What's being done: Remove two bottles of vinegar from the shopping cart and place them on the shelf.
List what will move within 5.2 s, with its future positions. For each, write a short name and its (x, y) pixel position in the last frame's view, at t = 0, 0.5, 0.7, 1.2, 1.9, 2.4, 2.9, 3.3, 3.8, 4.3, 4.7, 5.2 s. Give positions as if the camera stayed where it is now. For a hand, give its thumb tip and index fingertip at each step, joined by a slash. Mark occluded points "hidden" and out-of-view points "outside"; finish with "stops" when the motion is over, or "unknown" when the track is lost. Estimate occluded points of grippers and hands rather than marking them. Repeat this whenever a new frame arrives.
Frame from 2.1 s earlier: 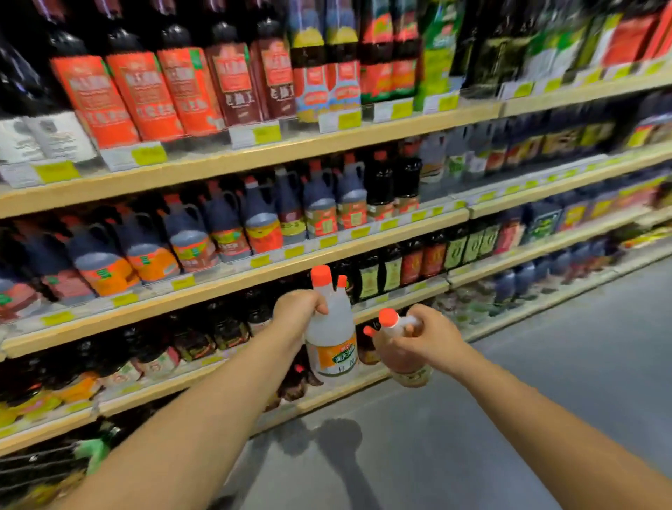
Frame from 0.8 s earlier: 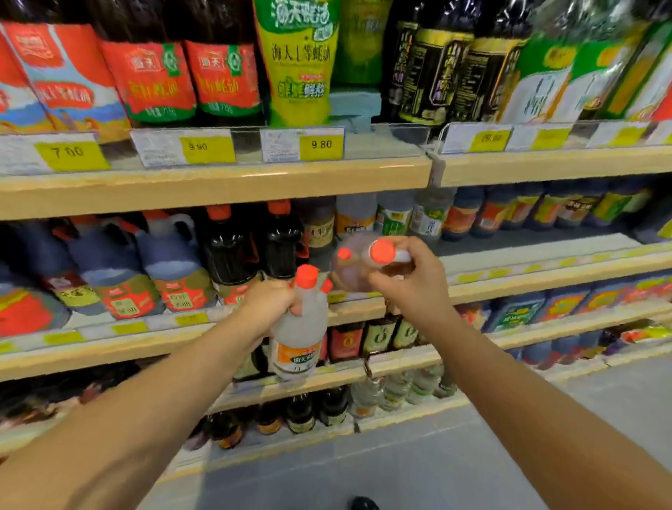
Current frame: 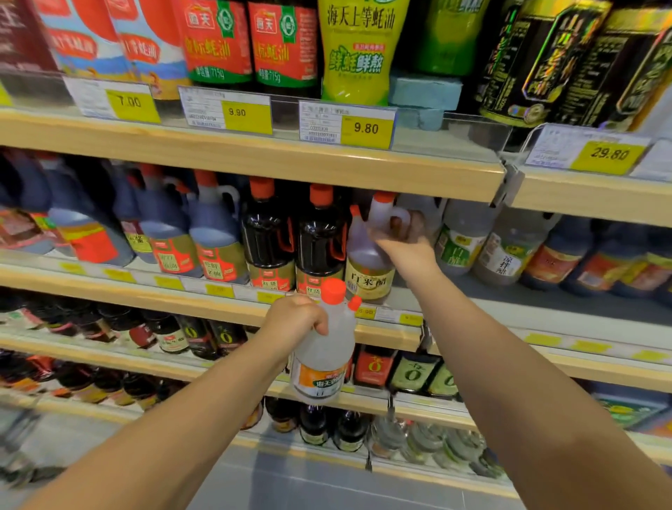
clear vinegar bottle with orange label: (324, 345) (331, 339) (366, 340) (478, 318) (439, 256) (430, 252) (423, 261) stops
left hand: (326, 330)/(311, 327) (338, 305)/(329, 315) (378, 300)/(384, 305) (516, 342)/(530, 320) (390, 317)/(388, 292) (393, 319)/(390, 300) (285, 389)/(289, 376) outside outside outside outside outside
right hand: (369, 232)/(394, 218) (393, 287)/(407, 277) (372, 353)/(382, 335) (450, 320)/(476, 292) (411, 277)/(443, 262) (407, 280)/(430, 260) (320, 371)/(339, 385) outside outside outside outside outside

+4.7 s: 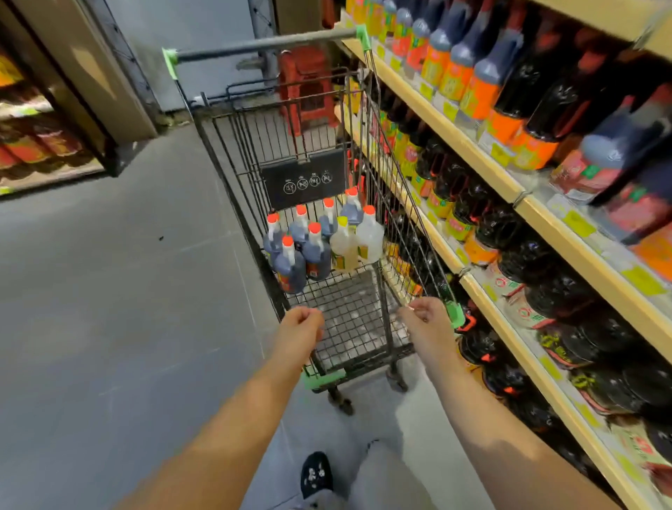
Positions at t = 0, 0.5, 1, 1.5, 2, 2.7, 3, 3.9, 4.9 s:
clear vinegar bottle with red cap and green label: (370, 237) (370, 237) (370, 237) (375, 245) (435, 278) outside hidden hidden hidden
pale vinegar bottle with yellow cap: (343, 246) (343, 246) (343, 246) (344, 255) (382, 244) outside hidden hidden hidden
left hand: (317, 312)/(321, 320) (346, 241)/(347, 244) (354, 240)/(356, 247) (351, 241)/(344, 244) (407, 229)/(390, 231) outside unknown
right hand: (396, 308)/(407, 306) (376, 230)/(385, 224) (365, 235)/(368, 230) (371, 237)/(378, 239) (435, 265)/(451, 276) outside unknown

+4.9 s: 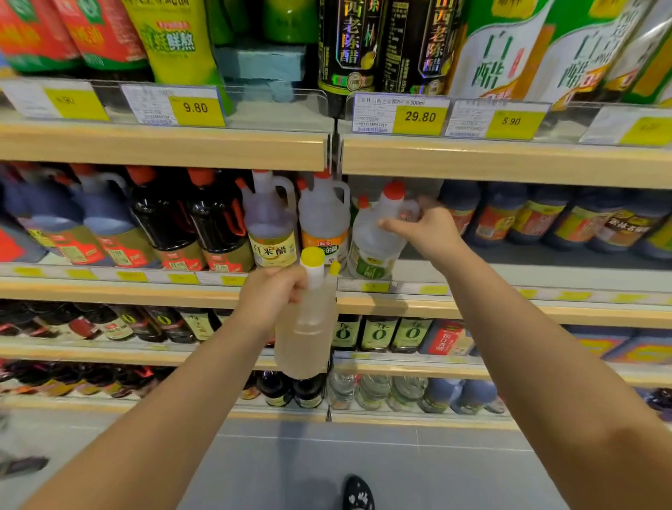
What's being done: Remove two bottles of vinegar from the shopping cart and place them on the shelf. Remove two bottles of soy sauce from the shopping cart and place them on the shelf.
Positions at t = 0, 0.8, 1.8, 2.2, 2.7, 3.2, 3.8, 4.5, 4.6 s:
pale vinegar bottle with yellow cap: (307, 319) (355, 302) (488, 267) (442, 225) (424, 223) stops
left hand: (302, 278)/(298, 296) (360, 253)/(370, 258) (395, 303)/(398, 285) (387, 296)/(380, 267) (382, 293)/(380, 269) (269, 371)/(279, 365) outside outside outside
right hand: (379, 221)/(397, 217) (382, 325)/(395, 312) (450, 294)/(502, 259) (414, 253)/(448, 236) (400, 256)/(431, 240) (310, 336)/(322, 342) outside outside outside

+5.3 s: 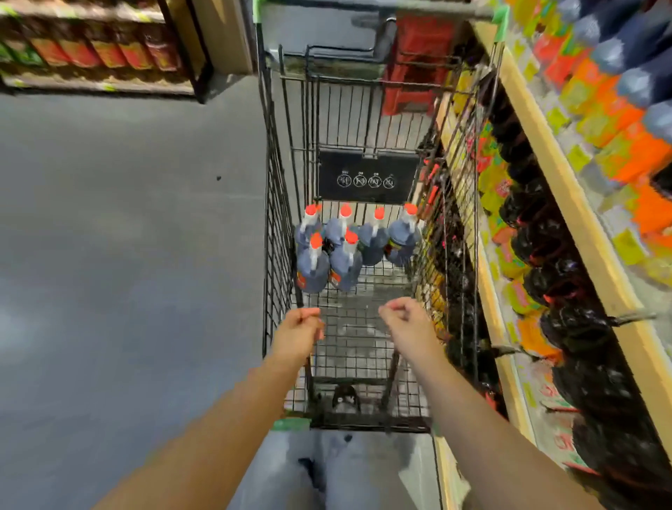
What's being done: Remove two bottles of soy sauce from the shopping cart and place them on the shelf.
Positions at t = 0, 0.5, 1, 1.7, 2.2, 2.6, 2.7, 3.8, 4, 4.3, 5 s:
dark soy sauce bottle with red-orange label: (345, 264) (345, 264) (348, 269) (437, 362) outside hidden hidden hidden hidden hidden hidden
dark soy sauce bottle with orange-yellow label: (313, 266) (313, 266) (320, 274) (392, 291) outside hidden hidden hidden hidden hidden hidden
left hand: (313, 318)/(319, 311) (326, 271)/(323, 268) (326, 252)/(323, 266) (422, 281)/(401, 285) outside unknown
right hand: (379, 305)/(383, 306) (351, 271)/(363, 261) (347, 276)/(353, 272) (439, 359)/(450, 372) outside unknown

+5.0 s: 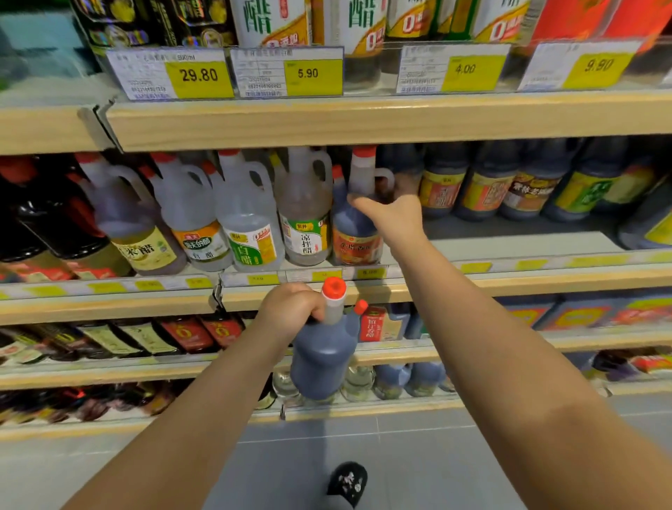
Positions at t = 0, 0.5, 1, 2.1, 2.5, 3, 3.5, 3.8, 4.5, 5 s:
dark soy sauce bottle with orange-yellow label: (326, 344) (357, 327) (460, 311) (422, 199) (416, 200) (416, 206) stops
left hand: (323, 313)/(311, 309) (359, 276)/(350, 285) (519, 237)/(483, 251) (376, 285)/(363, 264) (378, 286)/(365, 260) (294, 431)/(299, 432) outside outside outside outside
right hand: (350, 197)/(374, 187) (405, 282)/(418, 268) (401, 336)/(456, 296) (400, 222)/(435, 209) (394, 225)/(423, 216) (330, 411)/(341, 414) outside outside outside outside

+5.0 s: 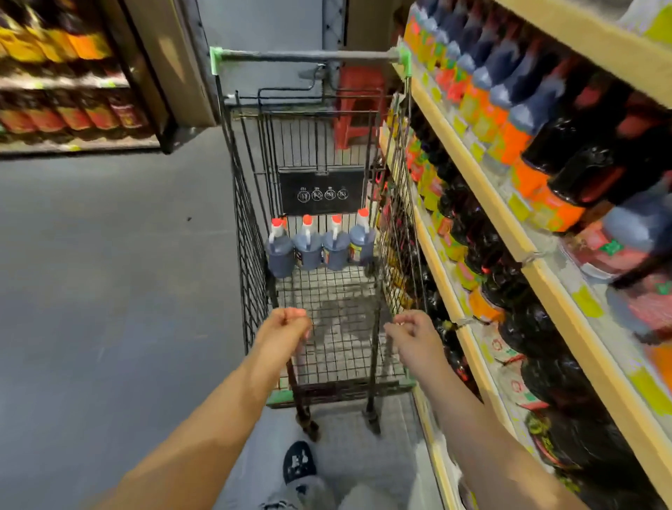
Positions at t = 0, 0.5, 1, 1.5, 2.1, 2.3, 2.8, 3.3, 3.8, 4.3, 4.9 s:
dark soy sauce bottle with yellow and red label: (361, 240) (361, 240) (361, 240) (360, 247) (396, 290) (421, 360) outside hidden hidden hidden hidden
dark soy sauce bottle with red cap: (335, 246) (335, 246) (335, 246) (332, 250) (323, 238) (344, 285) outside hidden hidden hidden hidden
left hand: (307, 324)/(307, 315) (335, 243)/(332, 238) (338, 244)/(333, 249) (339, 231)/(336, 248) (356, 212)/(329, 226) (400, 265)/(355, 277) outside unknown
right hand: (383, 323)/(393, 320) (372, 241)/(377, 237) (355, 235)/(357, 229) (362, 230)/(363, 232) (377, 256)/(402, 271) (407, 328)/(445, 367) unknown

